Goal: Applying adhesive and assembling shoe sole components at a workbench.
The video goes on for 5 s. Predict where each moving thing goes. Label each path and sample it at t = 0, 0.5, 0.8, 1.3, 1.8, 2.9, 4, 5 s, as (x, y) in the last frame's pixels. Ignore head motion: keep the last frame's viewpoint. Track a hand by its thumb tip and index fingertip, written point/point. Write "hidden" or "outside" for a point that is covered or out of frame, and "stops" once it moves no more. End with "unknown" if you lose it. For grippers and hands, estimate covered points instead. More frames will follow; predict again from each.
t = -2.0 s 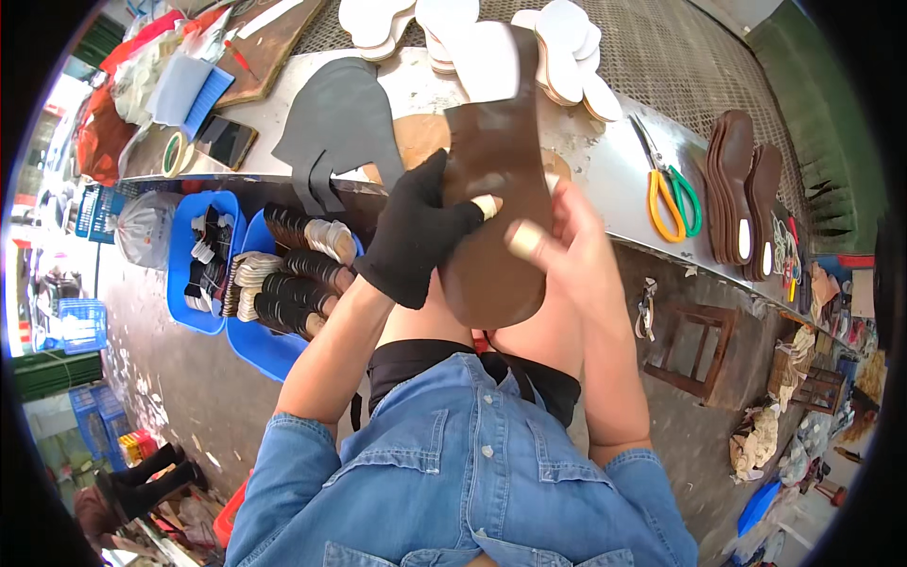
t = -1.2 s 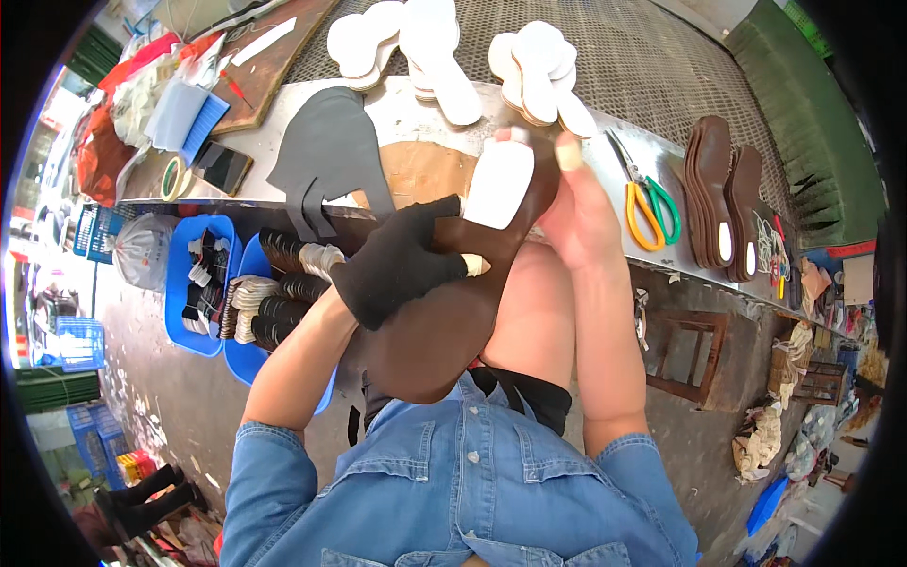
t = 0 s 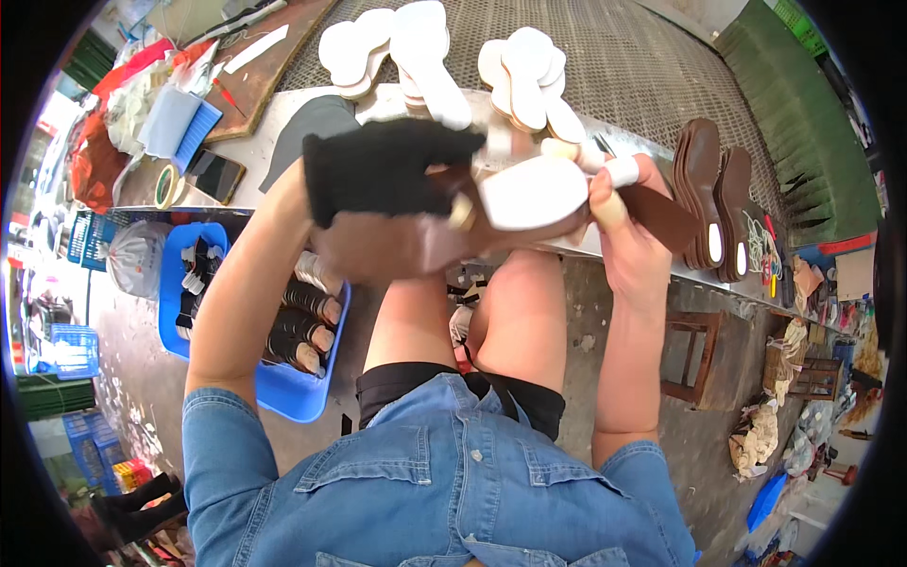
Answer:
insole with brown leather cover: (453, 220) (435, 153) (425, 150) (477, 190) (478, 175) (493, 193) (408, 174) (413, 163)
left hand: (448, 205)/(491, 154) (435, 150)/(463, 136) (427, 145)/(450, 141) (448, 184)/(477, 191) (479, 203)/(484, 202) (462, 210)/(492, 225) (438, 194)/(459, 180) (406, 205)/(440, 211)
right hand: (594, 187)/(593, 181) (528, 255)/(539, 234) (548, 261)/(560, 242) (527, 241)/(542, 205) (527, 227)/(532, 214) (484, 269)/(466, 209) (504, 238)/(497, 243) (471, 248)/(477, 234)

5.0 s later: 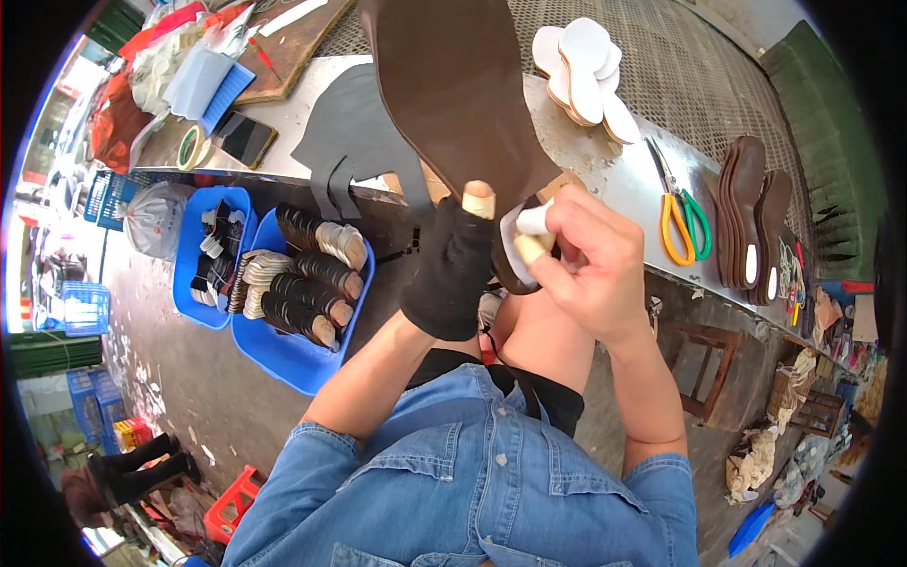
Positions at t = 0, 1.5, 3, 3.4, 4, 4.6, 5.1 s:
insole with brown leather cover: (485, 142) (435, 189) (501, 157) (557, 204) (547, 186) (565, 189) (589, 229)
left hand: (475, 186)/(503, 197) (521, 214)/(536, 190) (492, 168)/(505, 148) (540, 224)/(550, 206) (534, 234)/(538, 213) (539, 256)/(548, 230) (565, 242)/(543, 249)
right hand: (537, 242)/(547, 228) (581, 224)/(564, 221) (584, 266)/(590, 235) (575, 238)/(577, 252) (569, 250)/(557, 248) (563, 284)/(564, 241) (614, 206)/(596, 182)

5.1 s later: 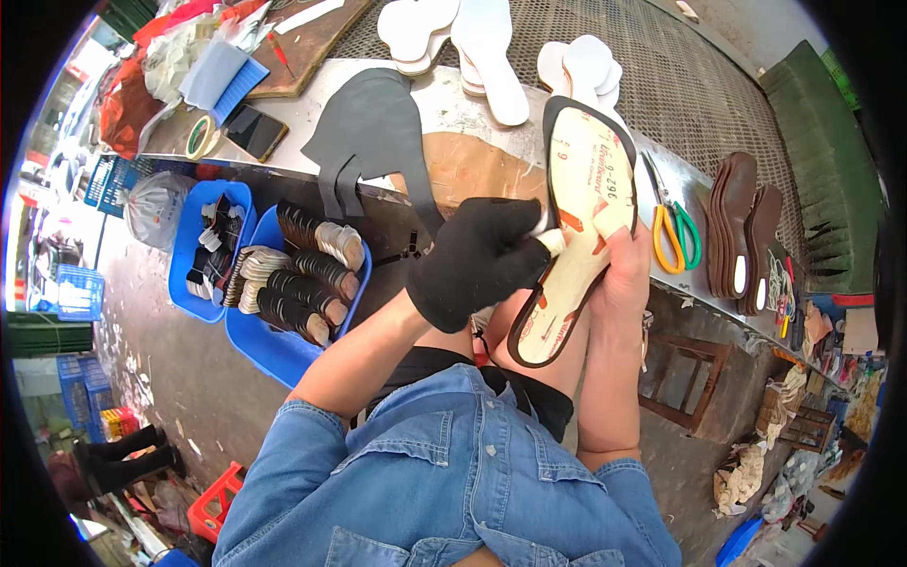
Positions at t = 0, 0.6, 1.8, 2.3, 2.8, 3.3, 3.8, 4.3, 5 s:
insole with brown leather cover: (578, 230) (577, 238) (555, 169) (554, 175) (537, 201) (549, 223) (544, 214) (538, 223) (534, 221)
left hand: (556, 240)/(535, 247) (579, 250)/(586, 240) (517, 223)/(526, 188) (524, 221)/(527, 191) (526, 237)/(532, 204) (527, 252)/(520, 246) (493, 160)/(515, 164) (507, 176)/(532, 187) (498, 184)/(511, 202)
right hand: (603, 209)/(587, 187) (629, 211)/(574, 190) (551, 189)/(559, 190) (544, 200)/(558, 207) (530, 197)/(575, 165) (578, 190)/(566, 177) (548, 219)/(551, 183) (588, 201)/(559, 193) (609, 206)/(557, 202)

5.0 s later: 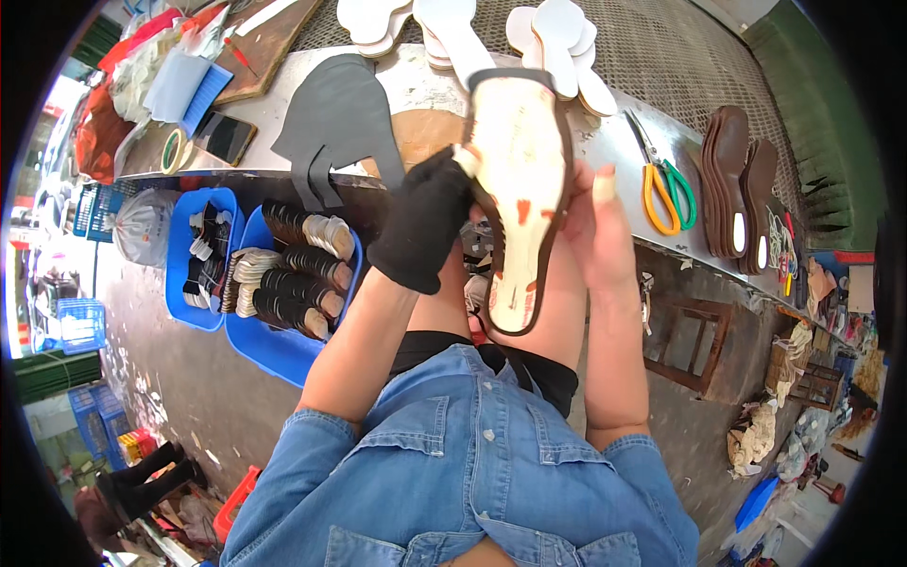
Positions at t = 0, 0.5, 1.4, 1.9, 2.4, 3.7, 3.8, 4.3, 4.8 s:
insole with brown leather cover: (520, 191) (728, 160) (735, 177) stops
brown leather cover with grey backing: (347, 113) (347, 113) (338, 108) (439, 152) (552, 172) (522, 190) (524, 187) (525, 185) (580, 170)
brown leather cover with grey backing: hidden hidden hidden hidden (520, 133) (504, 187) (502, 180) (502, 197) (386, 140)
left hand: (476, 156)/(493, 173) (454, 154)/(473, 154) (314, 179)/(331, 179) (415, 158)/(419, 132) (541, 195)/(539, 172) (527, 236)/(507, 219) (526, 237)/(505, 220) (522, 234)/(494, 215) (329, 155)/(353, 128)
right hand: (598, 170)/(542, 169) (709, 218)/(730, 200) (409, 161)/(403, 141) (686, 170)/(592, 114) (575, 188)/(568, 170) (543, 218)/(539, 192) (544, 217)/(539, 193) (551, 210)/(533, 190) (652, 198)/(648, 178)

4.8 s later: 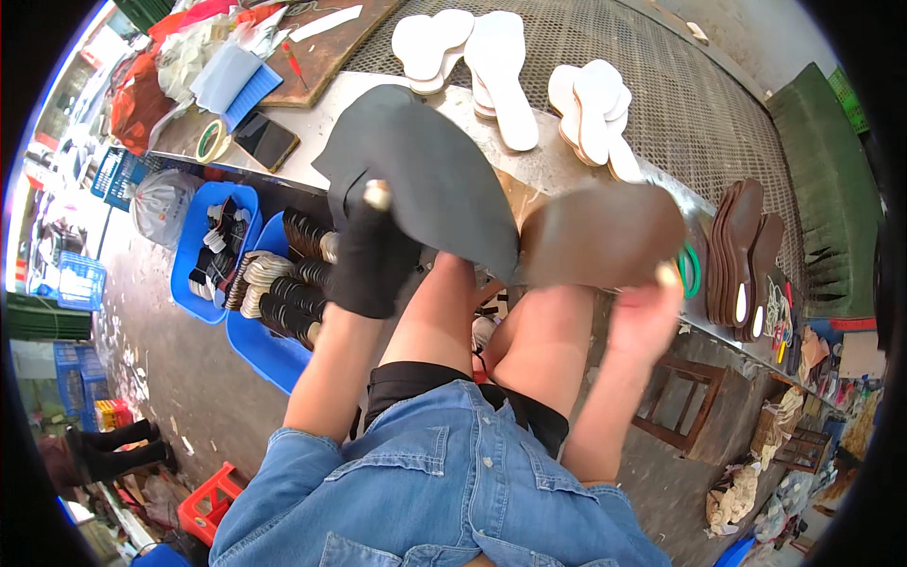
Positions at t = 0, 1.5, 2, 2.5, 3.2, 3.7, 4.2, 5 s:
brown leather cover with grey backing: (602, 238) (523, 209) (528, 165) (517, 196) (501, 190) (544, 191) (504, 187) (534, 210)
brown leather cover with grey backing: (432, 184) (375, 143) stops
white insole board with printed underside: (595, 108) (645, 186) (544, 270) (528, 252) (542, 205) (542, 217) (516, 210) (542, 226)
left hand: (378, 190)/(402, 166) (491, 175)/(501, 174) (472, 177)/(493, 165) (479, 193)/(506, 184) (499, 236)/(517, 209) (520, 252)/(525, 224) (541, 259)/(540, 219) (536, 286)/(538, 232)
right hand: (664, 270)/(662, 250) (669, 173)/(659, 157) (577, 317)/(580, 271) (560, 305)/(565, 277) (575, 268)/(556, 256) (571, 259)/(575, 210) (551, 254)/(564, 237) (579, 209)/(567, 213)

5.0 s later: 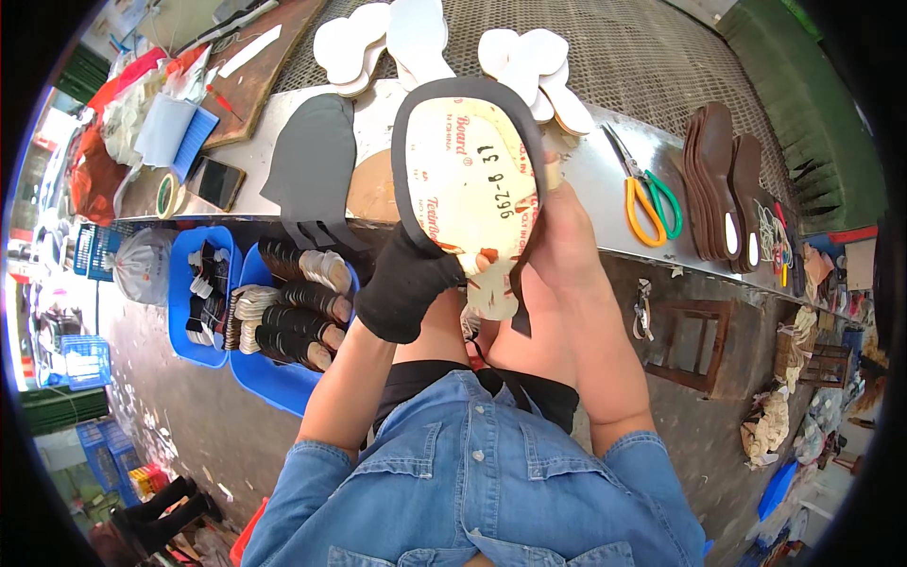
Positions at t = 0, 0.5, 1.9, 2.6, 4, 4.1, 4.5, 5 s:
brown leather cover with grey backing: (465, 184) (445, 169) (462, 227) (447, 256) (414, 332) (417, 331) (415, 338) (416, 343)
white insole board with printed underside: (476, 198) (456, 190) (448, 187) (440, 220) (449, 280) (455, 279) (452, 288) (455, 308)
left hand: (485, 263)/(477, 205) (469, 241)/(470, 202) (460, 250)/(458, 205) (446, 209)/(448, 189) (441, 265)/(458, 208) (447, 265)/(466, 206) (459, 272)/(471, 180) (449, 309)/(481, 222)
right hand: (513, 170)/(503, 178) (494, 204)/(499, 207) (496, 234)/(495, 229) (503, 264)/(502, 247) (707, 393)/(706, 383) (584, 236)/(609, 189) (565, 257)/(588, 231) (577, 223)/(581, 192)

